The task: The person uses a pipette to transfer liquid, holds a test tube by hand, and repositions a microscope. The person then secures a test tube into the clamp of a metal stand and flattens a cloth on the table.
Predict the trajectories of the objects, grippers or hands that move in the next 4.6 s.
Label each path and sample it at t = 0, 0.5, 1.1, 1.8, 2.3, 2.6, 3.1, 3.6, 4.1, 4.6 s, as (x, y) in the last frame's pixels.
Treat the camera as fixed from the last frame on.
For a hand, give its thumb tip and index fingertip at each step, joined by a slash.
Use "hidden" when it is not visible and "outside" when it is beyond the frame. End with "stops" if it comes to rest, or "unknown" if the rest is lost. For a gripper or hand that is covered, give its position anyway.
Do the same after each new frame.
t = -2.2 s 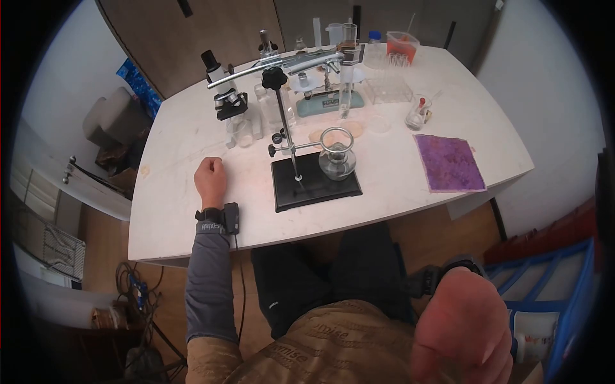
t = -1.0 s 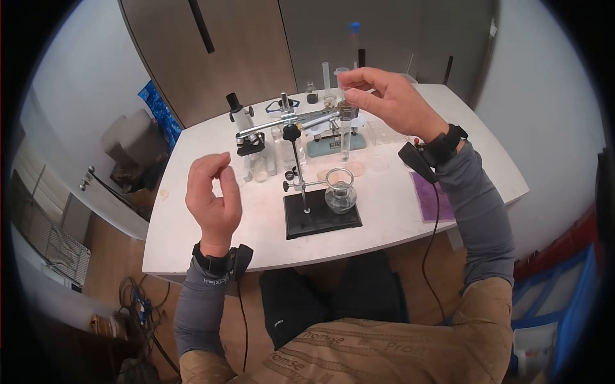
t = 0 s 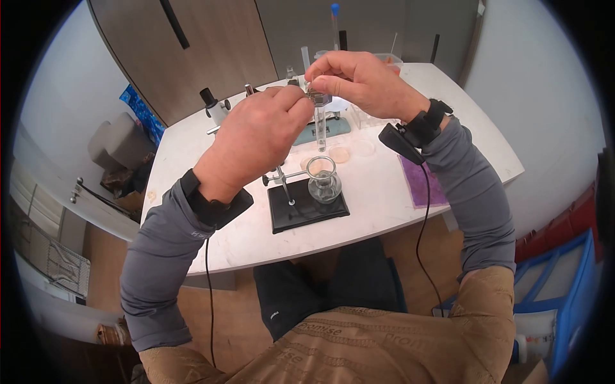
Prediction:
clear glass test tube: (320, 117) (319, 117) (315, 28) (369, 91) (360, 98) (358, 98) (361, 103) (357, 102) hidden hidden
left hand: (302, 121)/(304, 109) (311, 112)/(299, 111) (309, 111)/(298, 110) (231, 193)/(234, 190) (245, 221)/(248, 222) (246, 223)/(248, 223) (246, 225)/(247, 223) (246, 224)/(247, 222) (278, 204)/(270, 196) (291, 195)/(289, 195)
right hand: (314, 85)/(311, 83) (310, 81)/(310, 78) outside (370, 72)/(375, 71) (359, 83)/(363, 79) (357, 85)/(360, 76) (359, 91)/(359, 85) (371, 109)/(373, 95) (409, 175)/(408, 168) (409, 176)/(408, 173)

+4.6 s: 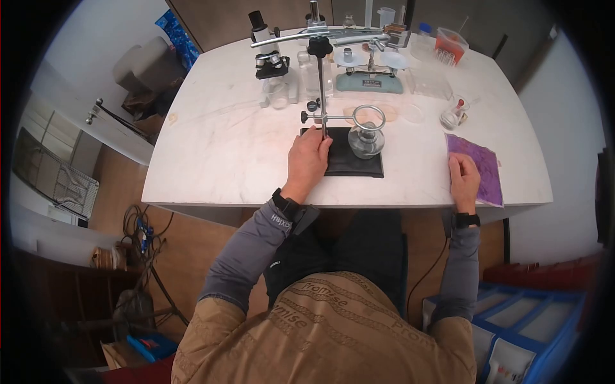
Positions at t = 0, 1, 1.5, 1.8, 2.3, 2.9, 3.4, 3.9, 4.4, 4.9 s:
metal clamp stand with black base: (324, 125) (221, 132) (202, 128) (200, 128) (199, 118) (204, 96) (207, 86) (210, 89) stops
glass alcohol lamp: (366, 141) (262, 134) (238, 129) (238, 128) (232, 119) (234, 97) (237, 89) stops
purple cloth: (478, 170) (478, 170) (478, 170) (478, 170) (478, 170) (478, 170) (478, 170) (478, 170) (478, 170) (453, 170)
left hand: (329, 140)/(325, 140) (231, 142)/(232, 138) (213, 137)/(214, 134) (215, 137)/(214, 140) (210, 126)/(209, 131) (213, 104)/(212, 108) (216, 94)/(215, 99) (215, 102)/(207, 99) (207, 158)/(205, 151) (213, 165)/(208, 157)
right hand: (453, 159)/(453, 156) (452, 159)/(451, 157) (451, 159)/(450, 158) (451, 159)/(450, 157) (452, 159)/(451, 157) (451, 159)/(451, 158) (451, 159)/(450, 158) (451, 160)/(451, 159) (461, 161)/(461, 158) (444, 173)/(456, 157)

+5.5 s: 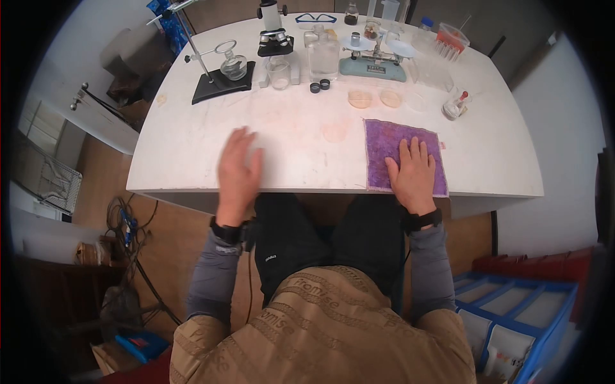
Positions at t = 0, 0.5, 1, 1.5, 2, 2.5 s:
purple cloth: (404, 157) (394, 158) (248, 146) (179, 144) (296, 149) (353, 148)
left hand: (256, 153)/(253, 137) (391, 173)/(391, 150) (235, 155)/(231, 140) (172, 155)/(169, 143) (287, 160)/(289, 135) (342, 158)/(344, 136)
right hand: (389, 160)/(405, 141) (446, 169)/(450, 158) (455, 159)/(454, 155) (453, 159)/(452, 155) (453, 159)/(452, 155) (365, 177)/(365, 157)

